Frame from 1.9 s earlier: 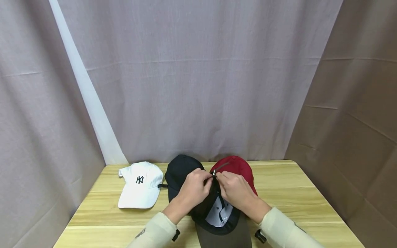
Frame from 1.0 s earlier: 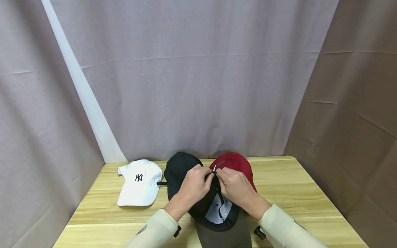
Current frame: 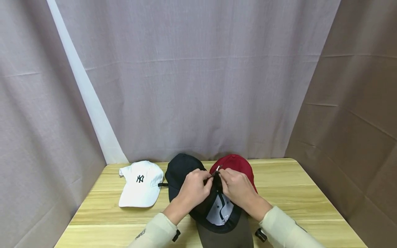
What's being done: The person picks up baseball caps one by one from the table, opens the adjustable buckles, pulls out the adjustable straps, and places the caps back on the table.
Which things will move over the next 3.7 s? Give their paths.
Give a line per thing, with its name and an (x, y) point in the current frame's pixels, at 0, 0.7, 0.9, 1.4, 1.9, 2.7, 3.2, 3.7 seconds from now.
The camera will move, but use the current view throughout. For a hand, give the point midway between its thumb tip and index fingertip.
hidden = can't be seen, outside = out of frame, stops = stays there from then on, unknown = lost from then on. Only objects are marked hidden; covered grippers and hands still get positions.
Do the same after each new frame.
brown Colorado baseball cap: (220, 212) (220, 213) (220, 212) (221, 211) (223, 210) (228, 205) (220, 187) (220, 181)
left hand: (219, 177) (220, 174) (220, 175) (218, 174) (211, 181) (215, 183) (211, 166) (205, 159)
right hand: (225, 175) (223, 176) (223, 176) (227, 173) (233, 170) (235, 164) (246, 175) (246, 189)

